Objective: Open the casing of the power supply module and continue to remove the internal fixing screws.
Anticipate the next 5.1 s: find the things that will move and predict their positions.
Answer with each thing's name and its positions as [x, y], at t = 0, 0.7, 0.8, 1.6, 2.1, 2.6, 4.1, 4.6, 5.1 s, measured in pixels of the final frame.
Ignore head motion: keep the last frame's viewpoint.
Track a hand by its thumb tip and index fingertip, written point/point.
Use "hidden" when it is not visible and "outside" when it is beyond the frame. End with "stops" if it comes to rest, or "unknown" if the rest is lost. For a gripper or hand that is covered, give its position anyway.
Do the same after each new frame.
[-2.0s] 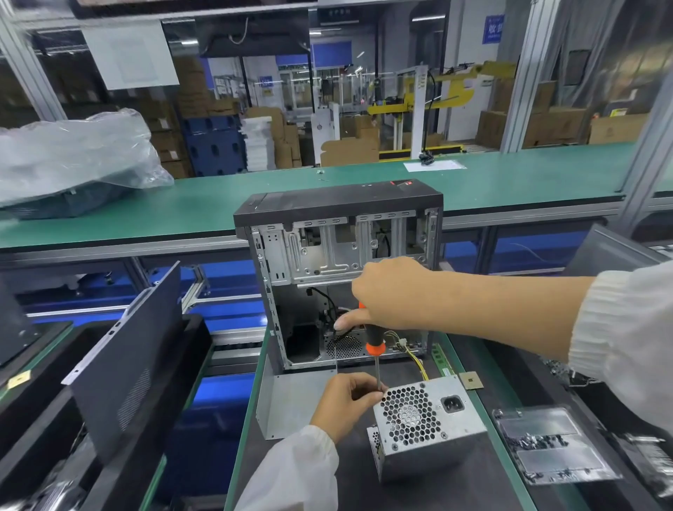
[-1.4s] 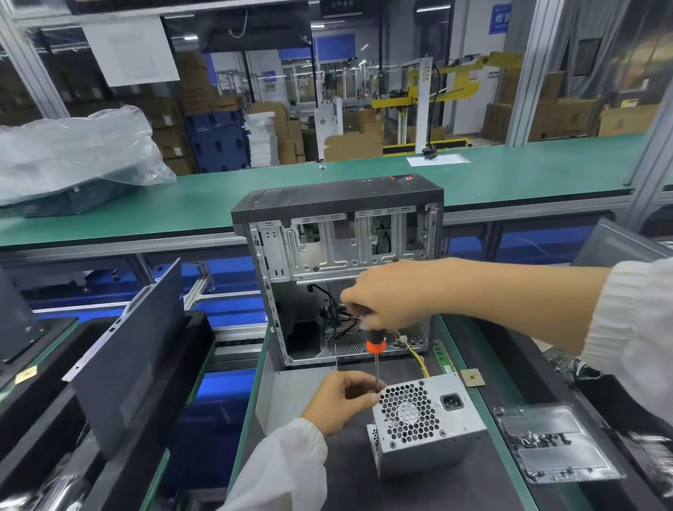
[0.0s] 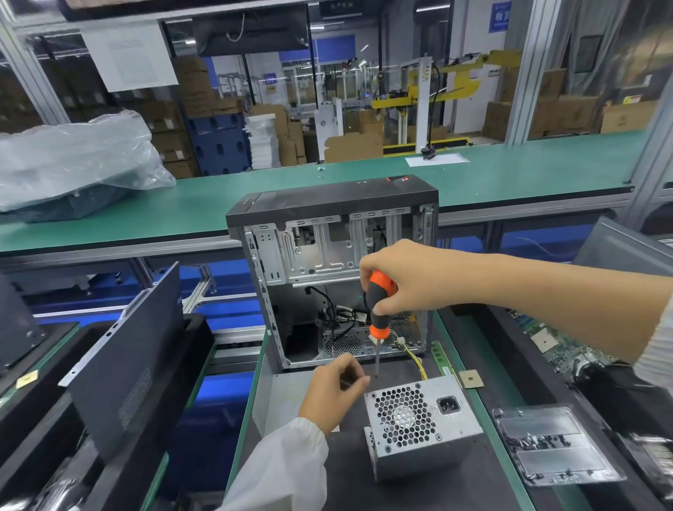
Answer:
orange and black screwdriver: [380, 325] [459, 375] [468, 379] [463, 395] [459, 406] [454, 388] [465, 394] [454, 391] [454, 388]
left hand: [366, 377]/[361, 380] [395, 400]/[414, 411] [397, 404]/[413, 413] [451, 384]/[459, 394] [457, 420]/[446, 437] [451, 408]/[452, 402] [456, 418]/[457, 416] [454, 417]/[457, 414] [451, 411]/[457, 408]
right hand: [368, 308]/[365, 286] [447, 346]/[461, 335] [457, 351]/[473, 338] [438, 373]/[464, 349] [406, 387]/[466, 352] [447, 363]/[432, 356] [425, 386]/[457, 343] [424, 391]/[445, 341] [427, 388]/[441, 338]

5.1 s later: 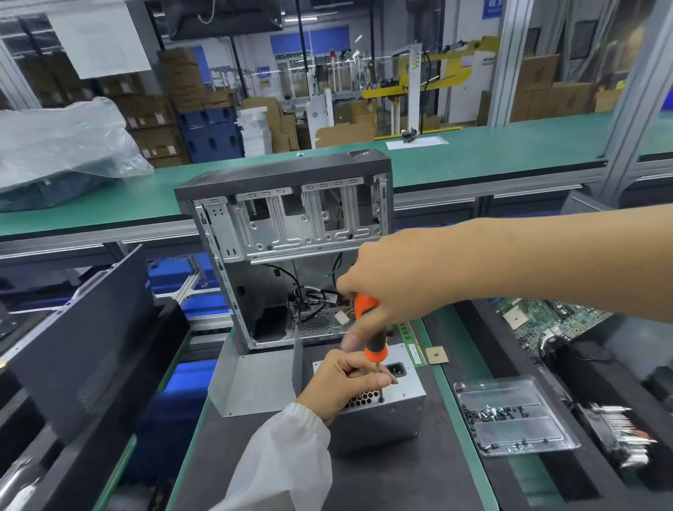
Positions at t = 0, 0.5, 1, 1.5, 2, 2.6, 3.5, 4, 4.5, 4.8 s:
orange and black screwdriver: [375, 345] [378, 341] [371, 335] [371, 338] [375, 338] [379, 335] [335, 341] [334, 353] [329, 356] [325, 358]
left hand: [390, 377]/[395, 372] [390, 373]/[391, 373] [390, 373]/[391, 381] [390, 370]/[393, 375] [390, 371]/[395, 374] [386, 398]/[377, 394] [295, 413]/[303, 401] [326, 388]/[304, 414] stops
right hand: [344, 343]/[369, 297] [351, 343]/[365, 295] [334, 331]/[370, 298] [339, 338]/[370, 292] [342, 334]/[379, 295] [377, 313]/[358, 310] [332, 326]/[324, 316] [331, 340]/[321, 329] [325, 339]/[318, 332] [311, 345]/[312, 325]

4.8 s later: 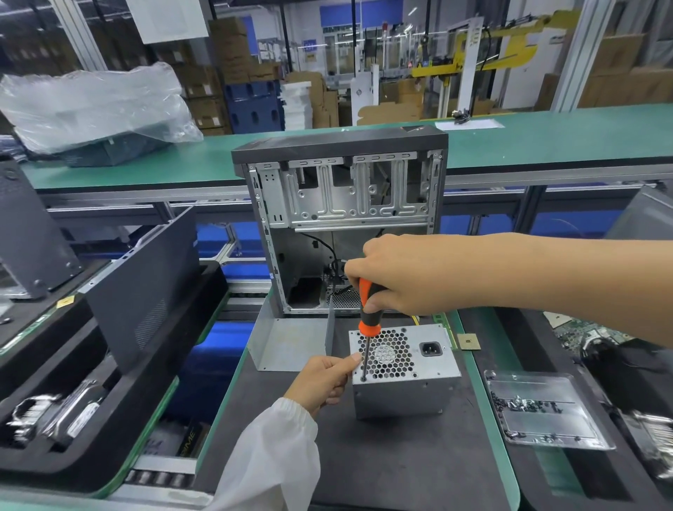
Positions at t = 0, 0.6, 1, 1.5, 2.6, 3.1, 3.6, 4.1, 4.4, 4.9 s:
orange and black screwdriver: [370, 320] [353, 333] [349, 334] [353, 330] [355, 328] [359, 327] [361, 328] [359, 324] stops
left hand: [359, 355]/[334, 377] [359, 356]/[345, 377] [366, 356]/[369, 357] [370, 351]/[377, 350] [380, 343]/[381, 350] [379, 343]/[383, 351] [382, 348]/[384, 355] [379, 341]/[381, 348] stops
right hand: [358, 306]/[360, 288] [362, 313]/[337, 321] [357, 323]/[337, 337] [362, 310]/[343, 312] [369, 309]/[337, 306] [364, 312]/[340, 306] [366, 310]/[340, 295] [377, 302]/[339, 298] [337, 291]/[360, 272] [343, 292]/[343, 281]

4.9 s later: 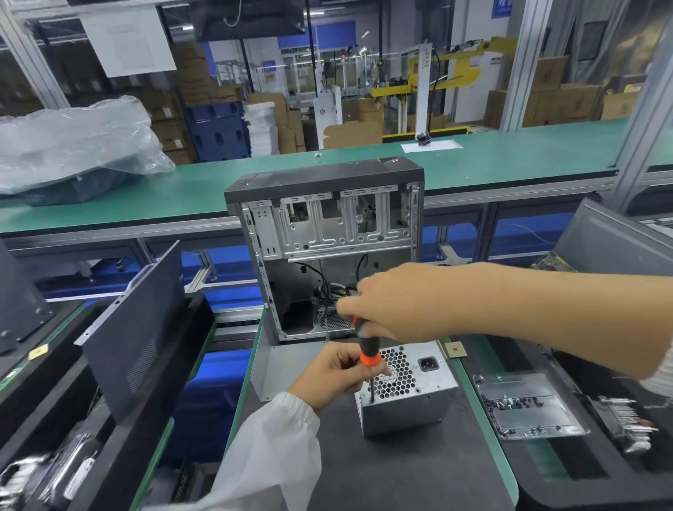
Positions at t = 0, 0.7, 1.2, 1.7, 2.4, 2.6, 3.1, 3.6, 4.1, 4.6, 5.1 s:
orange and black screwdriver: [370, 350] [376, 352] [373, 332] [395, 312] [420, 302] [420, 300] [418, 300] [419, 303] [402, 303] [394, 294] [395, 296]
left hand: [386, 364]/[389, 372] [389, 365]/[393, 371] [369, 397]/[371, 384] [343, 347]/[348, 356] [389, 334]/[406, 329] [390, 336]/[406, 330] [389, 336]/[406, 331] [390, 336]/[407, 331] [390, 333]/[405, 329] [396, 325]/[408, 319] [398, 324]/[407, 318]
right hand: [356, 326]/[353, 314] [355, 343]/[372, 314] [352, 314]/[380, 296] [378, 289]/[401, 278] [404, 283]/[429, 275] [405, 282]/[430, 275] [402, 281]/[426, 274] [410, 289]/[424, 278] [368, 277]/[405, 268] [390, 282]/[374, 286] [372, 279]/[369, 262]

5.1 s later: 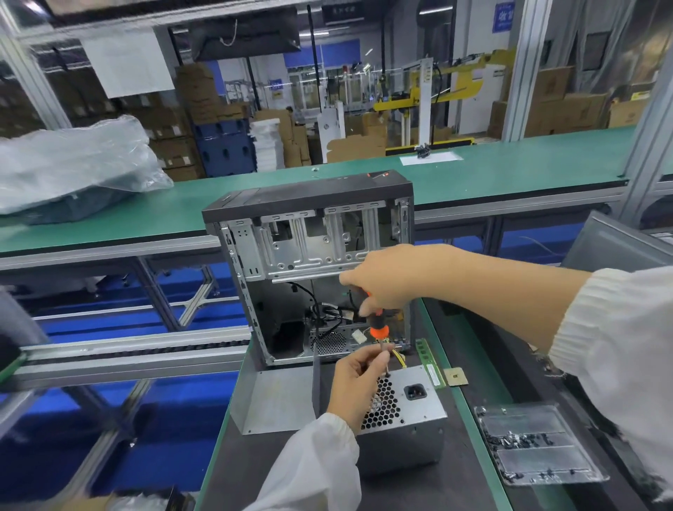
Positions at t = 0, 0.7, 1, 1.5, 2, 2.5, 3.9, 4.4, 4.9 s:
left hand: [385, 353]/[396, 346] [383, 352]/[392, 346] [386, 353]/[394, 348] [390, 356]/[395, 351] [390, 354]/[398, 351] [386, 351]/[395, 350] [396, 353]/[404, 367] stops
right hand: [352, 305]/[351, 286] [368, 305]/[354, 304] [344, 313]/[386, 283] [346, 311]/[389, 284] [348, 305]/[393, 279] [354, 311]/[383, 279] [355, 322]/[358, 290] [339, 326]/[358, 291] [346, 322]/[373, 292]

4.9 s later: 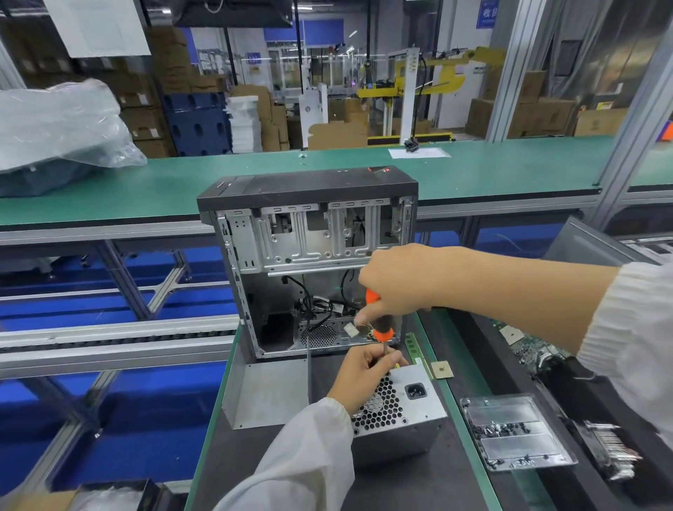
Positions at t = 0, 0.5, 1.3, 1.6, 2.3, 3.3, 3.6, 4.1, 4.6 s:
orange and black screwdriver: [382, 327] [393, 327] [417, 318] [423, 317] [416, 319] [381, 347] [380, 349] stops
left hand: [400, 350]/[406, 363] [401, 361]/[396, 363] [395, 369]/[396, 365] [391, 370]/[389, 368] [388, 358]/[384, 362] [271, 451]/[283, 458] [284, 454]/[296, 458] stops
right hand: [358, 323]/[383, 292] [383, 317]/[395, 307] [407, 301]/[424, 297] [413, 301]/[432, 298] [408, 300]/[428, 299] [398, 350]/[392, 356] [395, 353]/[392, 358] stops

